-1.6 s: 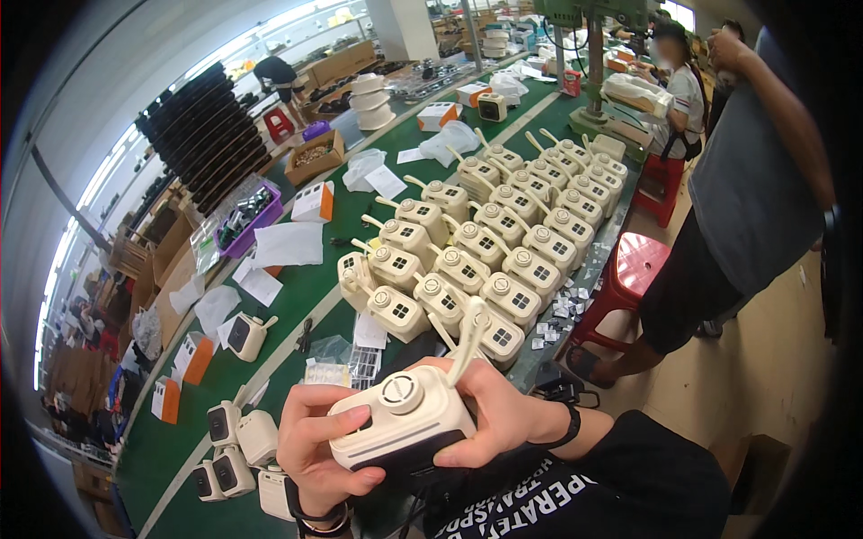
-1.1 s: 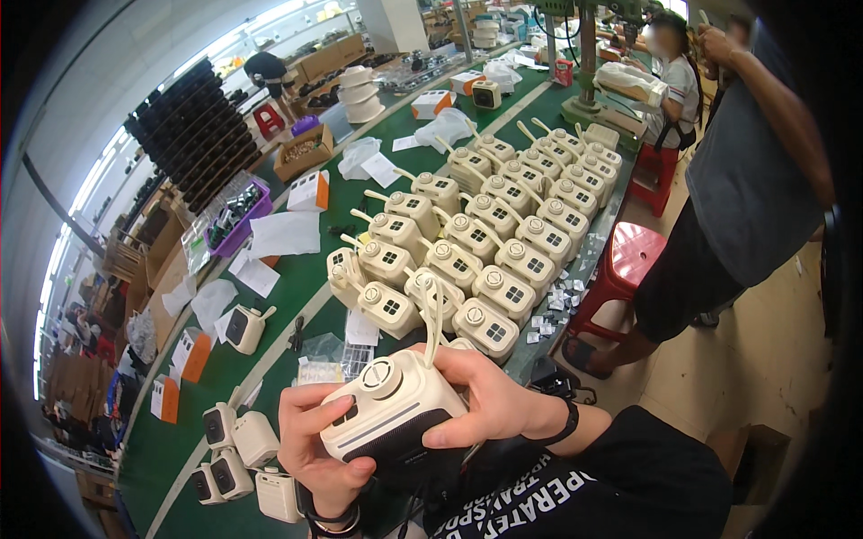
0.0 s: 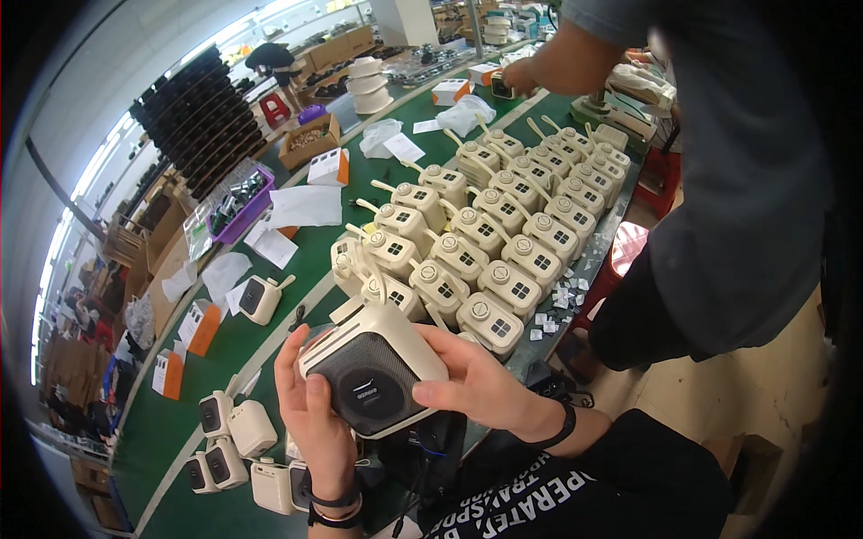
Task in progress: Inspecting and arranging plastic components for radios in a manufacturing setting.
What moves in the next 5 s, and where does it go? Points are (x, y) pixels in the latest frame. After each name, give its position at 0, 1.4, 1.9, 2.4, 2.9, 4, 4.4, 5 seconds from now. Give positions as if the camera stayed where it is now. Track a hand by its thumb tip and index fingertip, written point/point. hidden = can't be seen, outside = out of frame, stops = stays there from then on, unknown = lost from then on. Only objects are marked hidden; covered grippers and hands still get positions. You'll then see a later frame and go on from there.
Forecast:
cream radio with black grille and strap: (374, 371) (352, 388) (363, 390) (372, 393) (382, 393) (347, 411) (341, 411) (266, 271)
left hand: (303, 371)/(312, 335) (381, 431)/(277, 386) (368, 421)/(300, 365) (361, 424)/(314, 366) (374, 424)/(312, 370) (311, 441)/(324, 383) (313, 443)/(311, 381) (263, 273)/(253, 275)
right hand: (423, 369)/(386, 340) (399, 422)/(413, 422) (391, 407)/(387, 391) (393, 410)/(389, 395) (397, 392)/(386, 349) (402, 425)/(384, 345) (358, 391)/(328, 349) (507, 299)/(498, 278)

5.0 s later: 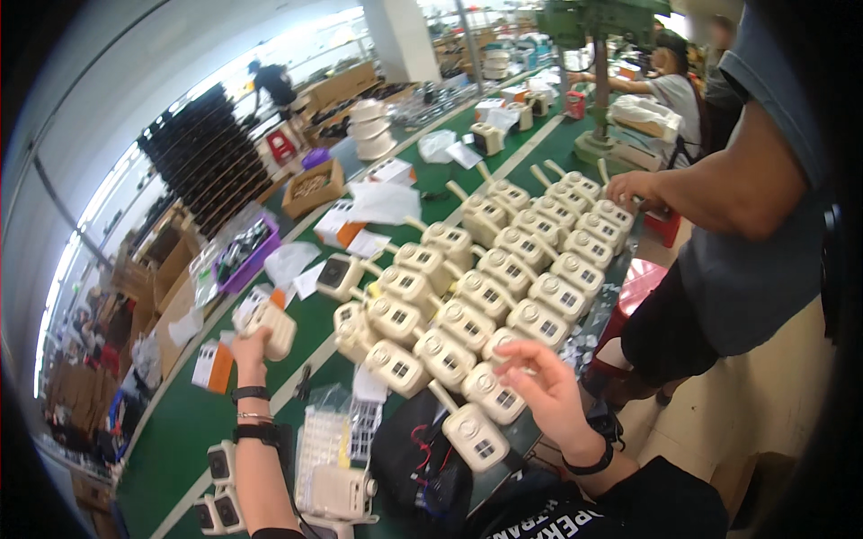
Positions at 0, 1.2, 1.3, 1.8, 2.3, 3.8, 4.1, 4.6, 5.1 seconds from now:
cream radio with black grille and strap: (270, 327) hidden hidden (295, 315) stops
cream radio with black grille and strap: (338, 276) (364, 210) (393, 190) (360, 435) (365, 518) (349, 516) (341, 519) (335, 519) (322, 493)
left hand: (267, 329)/(258, 330) (318, 245)/(312, 249) (297, 239)/(316, 243) (364, 491)/(340, 393) outside/(327, 522) (331, 521)/(297, 489) (309, 523)/(286, 486) (288, 518)/(284, 482) (307, 528)/(258, 487)
right hand: (511, 374)/(503, 352) (588, 327)/(581, 321) (578, 325)/(576, 311) (418, 489)/(432, 372) outside/(352, 500) (358, 477)/(355, 465) (369, 496)/(349, 456) (412, 499)/(384, 484) (371, 503)/(355, 460)

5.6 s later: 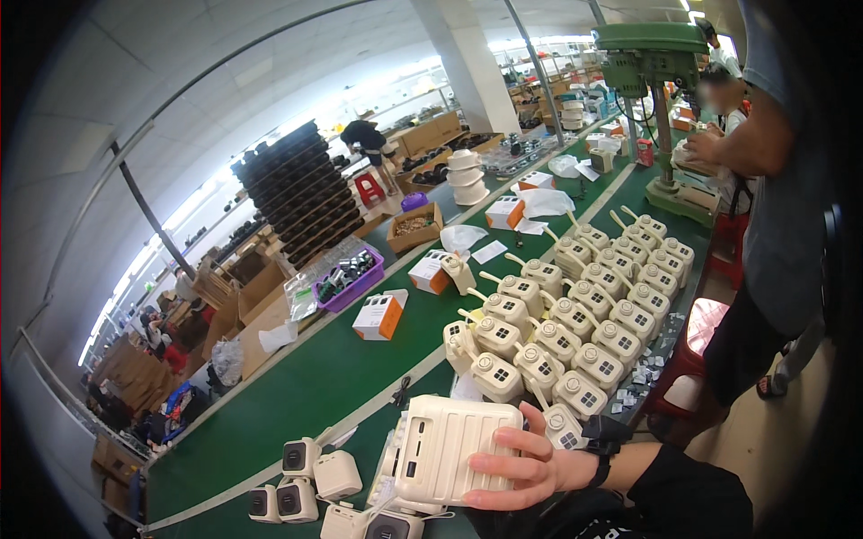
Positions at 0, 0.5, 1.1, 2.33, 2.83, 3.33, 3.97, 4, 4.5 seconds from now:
cream radio with black grille and strap: (456, 451) (494, 456) (574, 414) (574, 404) (583, 386) (565, 393) (361, 353) (361, 353) (415, 323)
left hand: outside (458, 521)/(418, 455) (493, 508)/(438, 447) (508, 501)/(459, 452) (517, 502)/(458, 454) (524, 499)/(466, 451) (359, 353)/(342, 353) (360, 354)/(346, 355) (390, 398)/(383, 367)
right hand: (471, 486)/(464, 498) (492, 498)/(486, 509) (532, 453)/(500, 412) (531, 433)/(506, 437) (540, 457)/(509, 426) (543, 454)/(519, 426) (623, 387)/(611, 382) stops

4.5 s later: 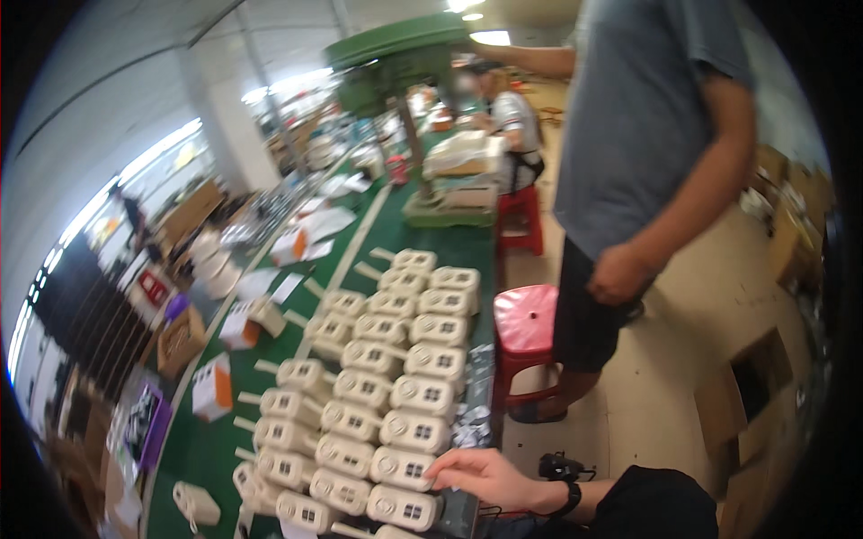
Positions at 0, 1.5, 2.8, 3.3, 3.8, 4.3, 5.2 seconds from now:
right hand: (446, 477)/(430, 473) outside outside unknown

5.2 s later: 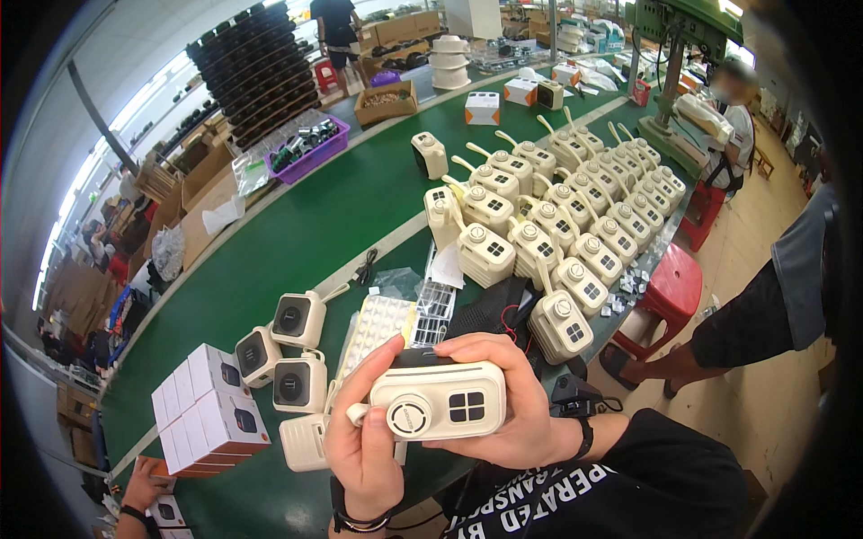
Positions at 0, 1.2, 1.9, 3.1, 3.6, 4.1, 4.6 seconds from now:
cream radio with black grille and strap: (437, 399) (431, 400) (368, 242) (462, 209) stops
cream radio with black grille and strap: hidden hidden (444, 362) (419, 349) (500, 390) (492, 385) (484, 374)
left hand: (378, 411)/(377, 353) (453, 456)/(345, 404) (363, 233)/(353, 234) (462, 389)/(348, 320) (512, 439)/(409, 321) (508, 419)/(401, 365) (517, 406)/(403, 348)
right hand: (430, 438)/(461, 355) (455, 474)/(456, 472) (595, 320)/(603, 298) (525, 385)/(513, 307) (534, 405)/(473, 331) (526, 385)/(499, 302) (499, 346)/(490, 286)

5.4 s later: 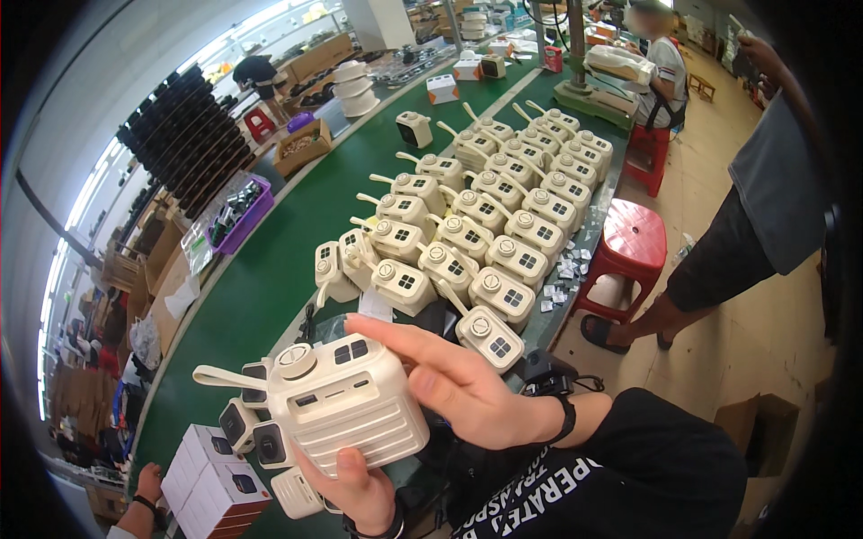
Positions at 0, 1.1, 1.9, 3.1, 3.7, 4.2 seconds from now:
cream radio with black grille and strap: (345, 404) (356, 417) (348, 413) (335, 386) (333, 395) (345, 422)
left hand: (330, 451)/(300, 405) (323, 460)/(312, 401) (285, 441)/(314, 389) (355, 439)/(281, 378) (334, 455)/(262, 390) (367, 477)/(285, 415)
right hand: (418, 379)/(364, 323) (376, 368)/(354, 356) (355, 430)/(333, 353) (393, 423)/(319, 372) (380, 469)/(361, 303) (384, 468)/(346, 363)

